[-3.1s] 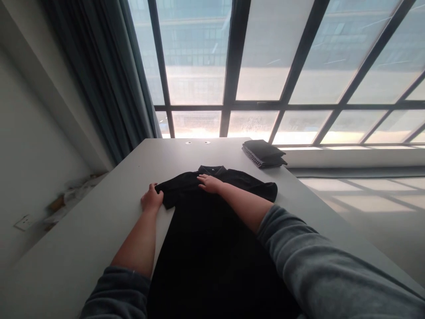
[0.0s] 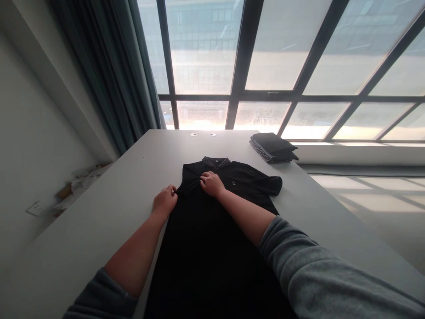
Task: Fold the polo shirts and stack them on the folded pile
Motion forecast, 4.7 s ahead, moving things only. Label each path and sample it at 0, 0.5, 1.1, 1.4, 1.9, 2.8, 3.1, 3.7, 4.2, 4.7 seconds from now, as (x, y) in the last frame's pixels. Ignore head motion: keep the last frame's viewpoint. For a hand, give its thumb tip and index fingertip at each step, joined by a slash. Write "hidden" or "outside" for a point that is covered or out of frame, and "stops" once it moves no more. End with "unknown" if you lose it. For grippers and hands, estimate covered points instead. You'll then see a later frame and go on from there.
black polo shirt: (214, 230) (212, 231) (214, 231) (214, 231) (214, 233) (229, 236) stops
left hand: (173, 194)/(176, 192) (170, 191)/(173, 190) (174, 196)/(177, 198) (175, 196)/(179, 194) (180, 217)/(176, 203) (236, 208)/(232, 199) (258, 196)/(251, 189) (258, 199)/(254, 189) (260, 200)/(257, 190) (260, 200)/(259, 191)
right hand: (200, 181)/(200, 179) (198, 183)/(196, 180) (199, 182)/(197, 180) (200, 182)/(197, 179) (200, 183)/(196, 179) (266, 182)/(267, 178) (263, 179)/(261, 176) (268, 172)/(265, 171) (262, 180)/(259, 178) (267, 188)/(268, 185)

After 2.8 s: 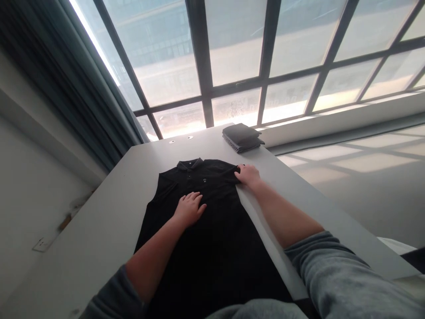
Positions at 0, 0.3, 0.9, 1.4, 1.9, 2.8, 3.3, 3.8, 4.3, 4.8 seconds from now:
black polo shirt: (206, 230) (207, 229) (207, 228) (207, 229) (207, 229) (208, 230) (203, 225) (204, 227) (207, 223) (216, 220)
left hand: (204, 204)/(203, 196) (226, 188)/(222, 182) (228, 190)/(225, 182) (229, 191)/(228, 182) (229, 190)/(228, 183) (237, 194)/(232, 185) (210, 179)/(209, 177) (212, 182)/(206, 177) (214, 169)/(210, 169) (222, 157)/(219, 159)
right hand: (236, 172)/(239, 168) (233, 170)/(232, 168) (235, 162)/(234, 162) (230, 172)/(229, 170) (239, 177)/(240, 174) (232, 163)/(228, 160) (223, 178)/(220, 176) (236, 184)/(233, 183) (235, 186)/(231, 183) (235, 182)/(233, 181)

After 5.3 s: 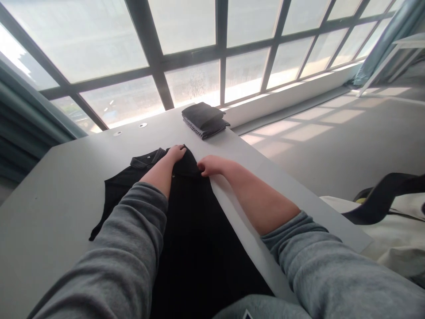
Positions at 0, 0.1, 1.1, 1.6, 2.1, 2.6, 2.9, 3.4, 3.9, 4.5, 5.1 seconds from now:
black polo shirt: (185, 223) (185, 223) (178, 229) (181, 227) (178, 227) (173, 236) (166, 242) (168, 242) (169, 240) (169, 240) (171, 231)
left hand: (185, 148)/(184, 146) (185, 150)/(184, 145) (142, 198)/(134, 188) (157, 193)/(151, 182) (153, 211)/(148, 197) (155, 255)/(154, 230) outside/(153, 287) outside/(134, 295) outside/(107, 306) outside (150, 218)/(144, 203)
right hand: (205, 174)/(202, 172) (207, 173)/(202, 172) (179, 188)/(173, 175) (172, 189)/(170, 175) (174, 196)/(176, 178) (179, 230)/(176, 207) (200, 290)/(186, 259) (221, 273)/(210, 242) (232, 257)/(226, 227) (252, 259)/(244, 226) (168, 223)/(169, 198)

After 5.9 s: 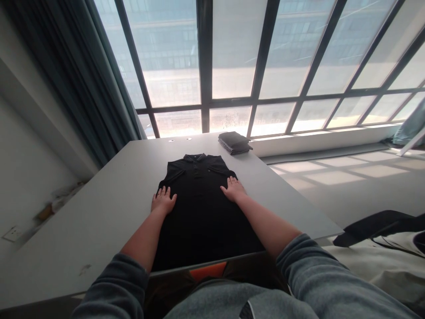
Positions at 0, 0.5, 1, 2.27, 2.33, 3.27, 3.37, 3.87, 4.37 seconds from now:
black polo shirt: (201, 206) (198, 208) (198, 208) (192, 209) (192, 210) (180, 202) (188, 202) (201, 198) (201, 200)
left hand: (175, 194)/(168, 187) (166, 202)/(161, 193) (157, 207)/(156, 202) (158, 206)/(160, 201) (156, 205)/(159, 201) (140, 239)/(142, 237) (146, 236)/(150, 232) (175, 254)/(186, 245) (189, 218)/(186, 203)
right hand: (221, 186)/(229, 178) (222, 186)/(231, 178) (222, 187)/(231, 179) (166, 169)/(168, 164) (167, 169)/(167, 164) unknown

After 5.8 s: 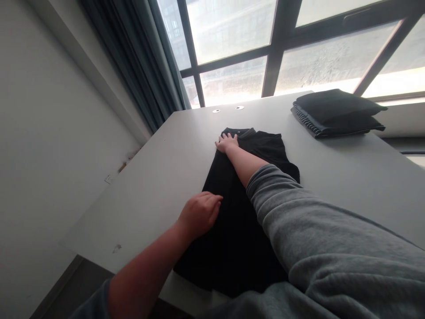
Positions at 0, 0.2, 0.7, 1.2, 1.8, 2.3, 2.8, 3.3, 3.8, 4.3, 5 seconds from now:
black polo shirt: (238, 206) (234, 208) (240, 204) (244, 203) (240, 203) (251, 207) (247, 208) (232, 197) (242, 199) (272, 202) (232, 200)
left hand: (218, 202)/(222, 200) (222, 175)/(223, 173) (228, 198)/(228, 183) (225, 238)/(229, 215) (225, 246)/(229, 218) (222, 242)/(227, 219) (216, 240)/(223, 219) (284, 264)/(296, 257) (315, 292)/(312, 292) (289, 269)/(290, 276) (226, 264)/(222, 257)
right hand: (215, 141)/(219, 136) (214, 141)/(219, 135) (215, 142)/(220, 135) (217, 142)/(222, 136) (217, 142)/(221, 136) (275, 132)/(275, 133) (262, 144)/(257, 141) (275, 137)/(271, 134) (275, 141)/(266, 139) unknown

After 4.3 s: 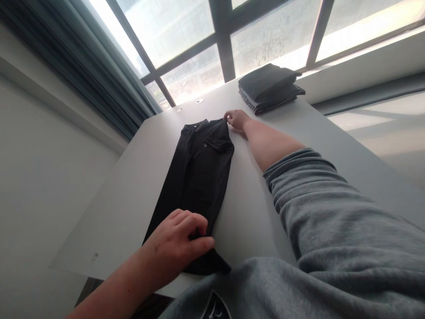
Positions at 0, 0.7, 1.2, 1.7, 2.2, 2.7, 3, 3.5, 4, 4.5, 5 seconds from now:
black polo shirt: (196, 184) (191, 190) (190, 192) (191, 194) (191, 189) (190, 193) (190, 194) (190, 192) (186, 192) stops
left hand: (204, 238)/(210, 244) (170, 248)/(172, 243) (175, 257)/(174, 259) (170, 263)/(170, 267) (207, 230)/(209, 208) (196, 277)/(200, 242) (186, 283)/(187, 244) (170, 258)/(175, 250) (162, 267)/(169, 255) (152, 262)/(158, 259) (145, 259)/(154, 249)

